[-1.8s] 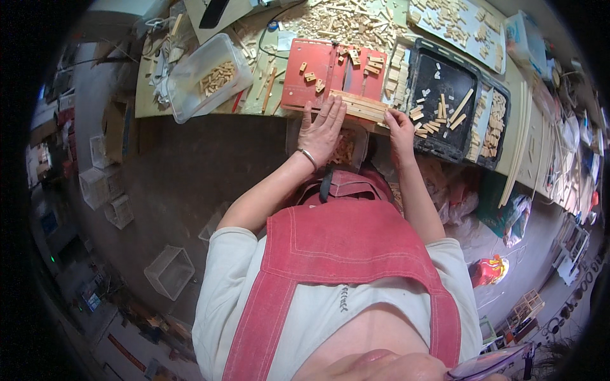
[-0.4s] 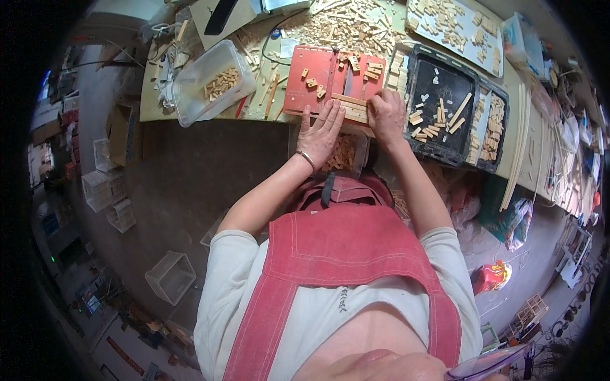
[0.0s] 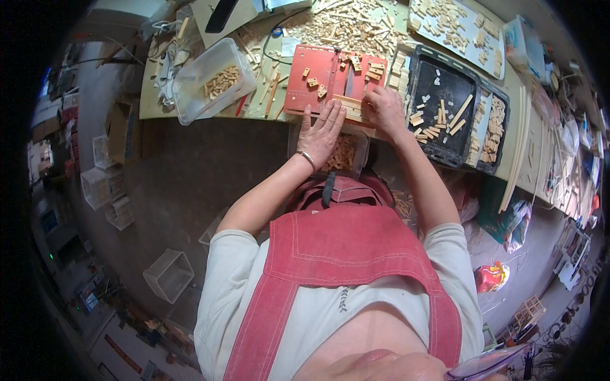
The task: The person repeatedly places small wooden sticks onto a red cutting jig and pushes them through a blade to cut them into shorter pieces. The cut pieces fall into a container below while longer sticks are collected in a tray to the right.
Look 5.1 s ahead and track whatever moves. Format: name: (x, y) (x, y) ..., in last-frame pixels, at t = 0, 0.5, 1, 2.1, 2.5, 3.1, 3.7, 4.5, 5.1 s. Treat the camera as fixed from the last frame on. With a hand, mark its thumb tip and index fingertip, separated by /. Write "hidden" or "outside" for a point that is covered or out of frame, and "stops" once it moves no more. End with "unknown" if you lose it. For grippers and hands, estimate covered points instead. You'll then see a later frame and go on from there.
left hand: (331, 135)/(341, 108) (329, 133)/(340, 108) (331, 138)/(334, 106) (325, 129)/(334, 117) (325, 125)/(332, 117) (329, 115)/(330, 114) (328, 119)/(326, 101) (329, 113)/(333, 97) (324, 115)/(319, 89)
right hand: (367, 105)/(367, 100) (371, 103)/(371, 97) (391, 101)/(377, 96) (386, 96)/(374, 97) (386, 97)/(374, 97) (385, 96)/(374, 97) (385, 96)/(375, 97) (362, 114)/(381, 93) (357, 117)/(359, 100)

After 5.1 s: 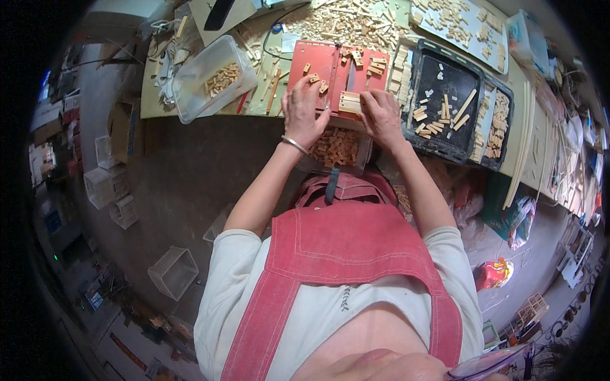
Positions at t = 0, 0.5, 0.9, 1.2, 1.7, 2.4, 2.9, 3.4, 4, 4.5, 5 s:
bundle of wooden sticks: (355, 103) (354, 101) (355, 96) (356, 93) (358, 89) (363, 72) (366, 100) (372, 103) (363, 101) (361, 101) (356, 105)
left hand: (327, 111)/(321, 84) (312, 134)/(305, 112) (309, 136)/(302, 114) (308, 136)/(301, 114) (305, 134)/(297, 113) (302, 132)/(295, 110) (304, 137)/(294, 117) (308, 144)/(298, 126) (303, 140)/(295, 122) (313, 146)/(307, 125) (333, 121)/(327, 106)
right hand: (360, 113)/(361, 95) (361, 111)/(363, 93) (361, 107)/(365, 87) (361, 104)/(366, 85) (364, 100)/(367, 80) (368, 83)/(371, 63) (373, 111)/(374, 90) (380, 113)/(378, 93) (373, 112)/(370, 90) (368, 114)/(368, 92) (363, 117)/(363, 96)

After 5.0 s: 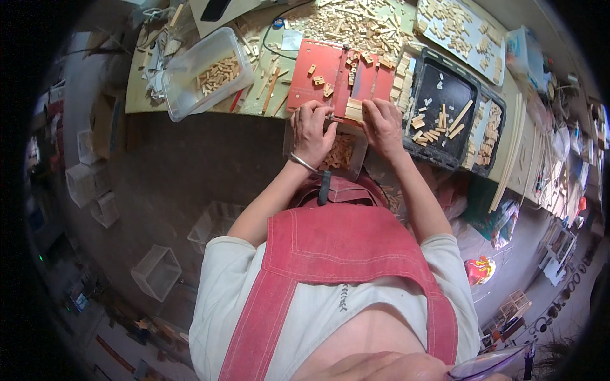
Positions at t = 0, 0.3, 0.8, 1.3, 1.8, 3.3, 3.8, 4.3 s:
left hand: (334, 125)/(329, 110) (338, 120)/(336, 102) (336, 116)/(340, 96) (334, 115)/(338, 96) (333, 116)/(337, 96) (334, 114)/(338, 97) (334, 112)/(337, 106) (333, 115)/(338, 109)
right hand: (363, 122)/(366, 102) (362, 121)/(365, 101) (350, 120)/(354, 100) (366, 125)/(374, 105) (366, 125)/(374, 105) (376, 127)/(377, 123) (390, 121)/(393, 117) (371, 108)/(373, 103)

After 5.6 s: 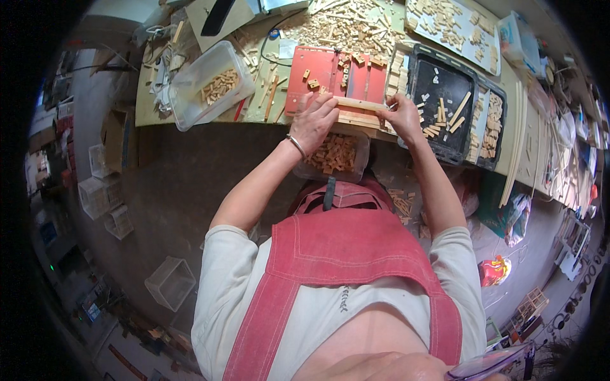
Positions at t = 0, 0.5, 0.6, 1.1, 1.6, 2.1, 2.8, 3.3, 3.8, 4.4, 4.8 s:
bundle of wooden sticks: (359, 106) (349, 103) (346, 102) (342, 102) (354, 99) (354, 96) (356, 90) (361, 99) (365, 99) (344, 105) (342, 109)
right hand: (377, 111)/(388, 108) (358, 108)/(364, 102) (352, 107)/(355, 103) (350, 103)/(351, 101) (361, 102)/(362, 100) (360, 100)/(363, 98) (361, 93)/(364, 90) (368, 102)/(369, 97) (373, 103)/(372, 99) (350, 108)/(353, 104) (349, 118)/(349, 102)

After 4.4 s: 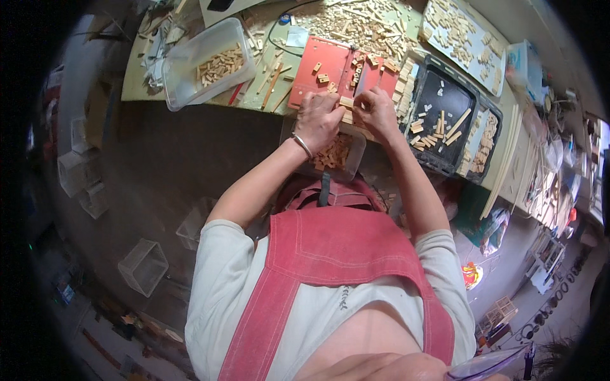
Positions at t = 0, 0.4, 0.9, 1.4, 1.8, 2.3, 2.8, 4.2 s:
bundle of wooden sticks: (349, 104) (347, 108) (357, 114) (361, 115) (361, 114) (362, 114) (362, 113) (357, 102)
left hand: (337, 117)/(342, 111) (335, 117)/(343, 105) (335, 114)/(340, 97) (332, 114)/(339, 96) (332, 115)/(340, 96) (332, 114)/(339, 96) (331, 114)/(338, 95) (335, 106)/(343, 86)
right hand: (354, 107)/(357, 104) (351, 118)/(354, 102) (381, 106)/(380, 103) (390, 112)/(393, 109) (377, 129)/(381, 124) (377, 131)/(384, 121) (375, 128)/(390, 117) (369, 112)/(373, 98)

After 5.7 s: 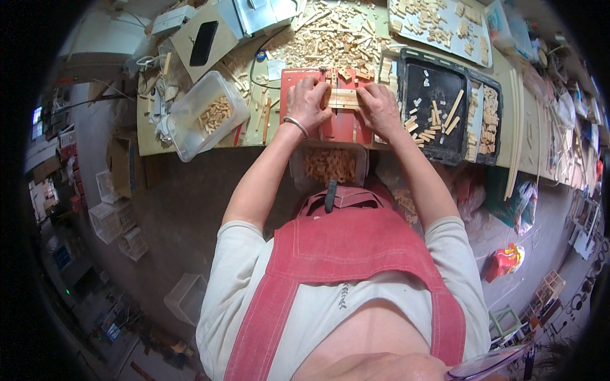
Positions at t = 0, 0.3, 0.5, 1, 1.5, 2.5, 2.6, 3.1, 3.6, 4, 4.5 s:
bundle of wooden sticks: (344, 99) (345, 96) (347, 100) (347, 125) (339, 127) (341, 115) (341, 112) (341, 105) (343, 99) (349, 109) (348, 122)
left hand: (327, 108)/(327, 89) (328, 106)/(327, 86) (328, 113)/(328, 92) (327, 156)/(325, 135) (326, 136)/(327, 117) (326, 123)/(326, 106) (327, 122)/(327, 104) (326, 110)/(327, 95) (327, 107)/(328, 87) (326, 123)/(327, 104) (328, 137)/(326, 130)
right hand: (359, 107)/(359, 91) (359, 104)/(359, 87) (361, 106)/(359, 91) (359, 130)/(356, 117) (351, 133)/(349, 116) (355, 122)/(352, 104) (355, 120)/(352, 102) (357, 110)/(354, 95) (355, 105)/(354, 90) (358, 117)/(357, 101) (358, 130)/(358, 113)

